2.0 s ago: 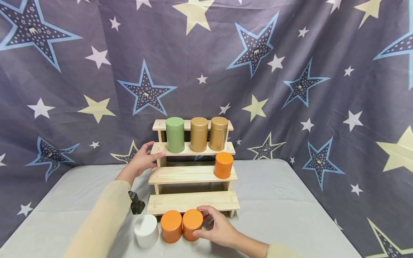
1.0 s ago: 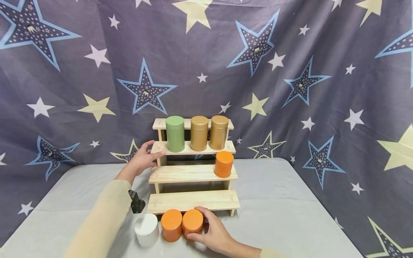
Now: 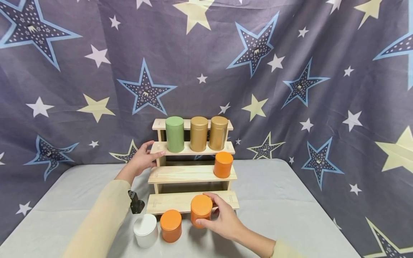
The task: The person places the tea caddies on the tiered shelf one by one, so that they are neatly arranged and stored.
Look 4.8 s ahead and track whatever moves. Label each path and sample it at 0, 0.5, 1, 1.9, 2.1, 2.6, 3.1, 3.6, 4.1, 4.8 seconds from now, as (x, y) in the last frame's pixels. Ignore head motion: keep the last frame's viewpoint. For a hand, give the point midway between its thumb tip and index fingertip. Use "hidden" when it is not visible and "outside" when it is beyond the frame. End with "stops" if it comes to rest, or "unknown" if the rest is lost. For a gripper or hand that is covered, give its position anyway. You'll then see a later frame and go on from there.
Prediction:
orange tea caddy: (201, 211) (203, 192) (199, 177) (193, 168) (194, 168) (196, 166) stops
right hand: (195, 205) (197, 187) (194, 173) (189, 164) (190, 164) (193, 165) (195, 164) (198, 166) (195, 177) (183, 204)

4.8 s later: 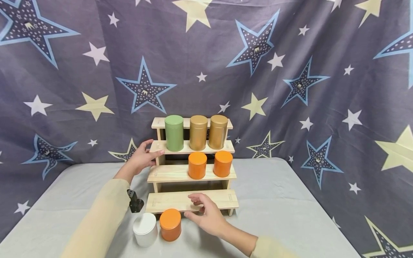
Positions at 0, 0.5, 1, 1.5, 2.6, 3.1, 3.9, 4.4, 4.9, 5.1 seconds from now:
orange tea caddy: (170, 225) (170, 225) (171, 225) (171, 224) (170, 219) (172, 203) (168, 178) (165, 173) (166, 169) (166, 169)
right hand: (182, 203) (175, 216) (170, 221) (167, 220) (167, 212) (169, 196) (165, 173) (163, 167) stops

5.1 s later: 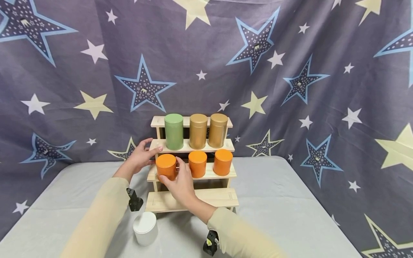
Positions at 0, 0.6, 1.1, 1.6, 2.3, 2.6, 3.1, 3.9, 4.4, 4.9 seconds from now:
right hand: (165, 165) (168, 165) (169, 164) (169, 164) (169, 164) (170, 164) (169, 168) (171, 177) (183, 179) (205, 177)

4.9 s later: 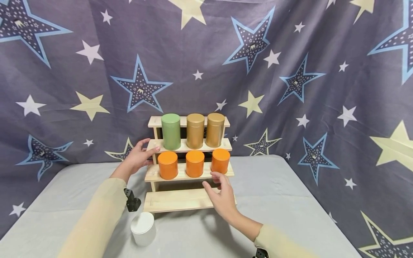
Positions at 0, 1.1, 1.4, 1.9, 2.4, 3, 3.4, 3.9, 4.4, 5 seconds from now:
right hand: (202, 177) (221, 169) stops

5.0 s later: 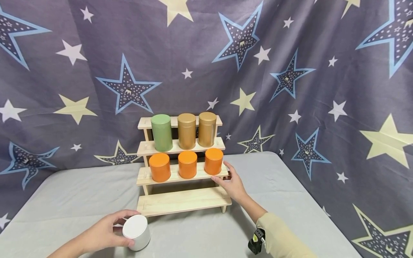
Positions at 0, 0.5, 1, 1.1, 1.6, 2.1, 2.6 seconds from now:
white tea caddy: (136, 232) (138, 227) (140, 215) (142, 213) (151, 202) (158, 198) hidden
left hand: (133, 227) (135, 221) (137, 209) (139, 207) (149, 197) (156, 194) unknown

